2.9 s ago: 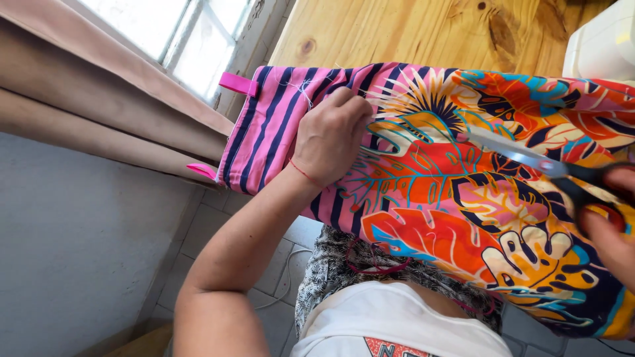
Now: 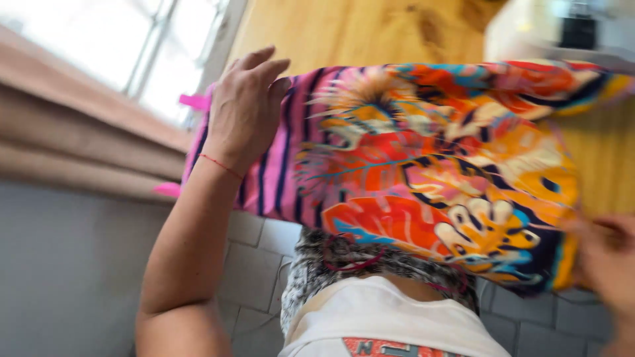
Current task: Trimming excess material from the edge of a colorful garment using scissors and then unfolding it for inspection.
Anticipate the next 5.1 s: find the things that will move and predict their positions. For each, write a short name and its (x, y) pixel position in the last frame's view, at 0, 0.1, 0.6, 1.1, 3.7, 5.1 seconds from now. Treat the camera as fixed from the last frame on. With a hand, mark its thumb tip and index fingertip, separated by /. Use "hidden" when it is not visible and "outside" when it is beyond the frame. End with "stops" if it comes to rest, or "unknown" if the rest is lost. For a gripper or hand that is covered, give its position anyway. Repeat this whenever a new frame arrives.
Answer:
colorful tropical-print garment with pink stripes: (407, 174) (388, 174) (384, 174) (260, 185) (330, 79) (352, 158)
left hand: (288, 83)/(288, 54) (352, 65)/(358, 50) (471, 77)/(464, 74) (64, 140)/(78, 67) (58, 259)/(47, 221) (235, 144)/(225, 145)
right hand: (540, 227)/(573, 219) (526, 233)/(567, 221) (523, 230)/(542, 236) (411, 153)/(420, 141) (576, 153)/(554, 135) (448, 125)/(451, 123)

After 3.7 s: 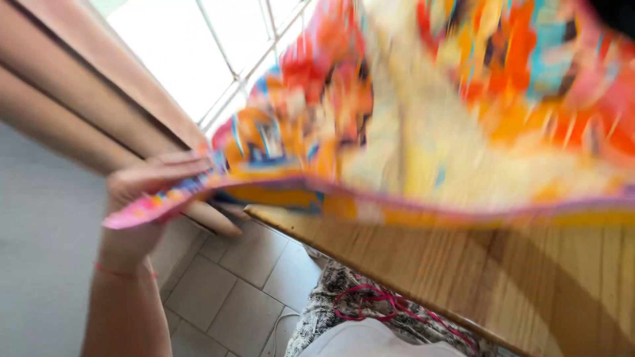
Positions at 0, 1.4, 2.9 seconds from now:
colorful tropical-print garment with pink stripes: (407, 124) (408, 193) (416, 195)
left hand: (198, 196)/(199, 166) (316, 159)/(308, 158) (325, 101)/(314, 104)
right hand: (610, 236)/(587, 217) (494, 184)/(496, 183) (509, 154)/(521, 125)

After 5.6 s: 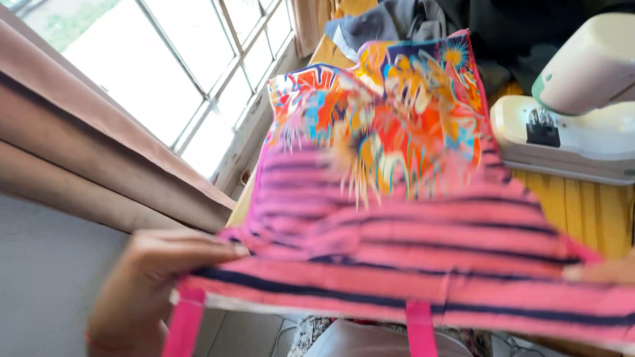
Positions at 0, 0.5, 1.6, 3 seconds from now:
colorful tropical-print garment with pink stripes: (382, 183) (382, 182) (383, 152) (406, 199)
left hand: (217, 276)/(241, 256) (209, 179)/(224, 199) (284, 164)/(252, 160) (437, 178)/(433, 129)

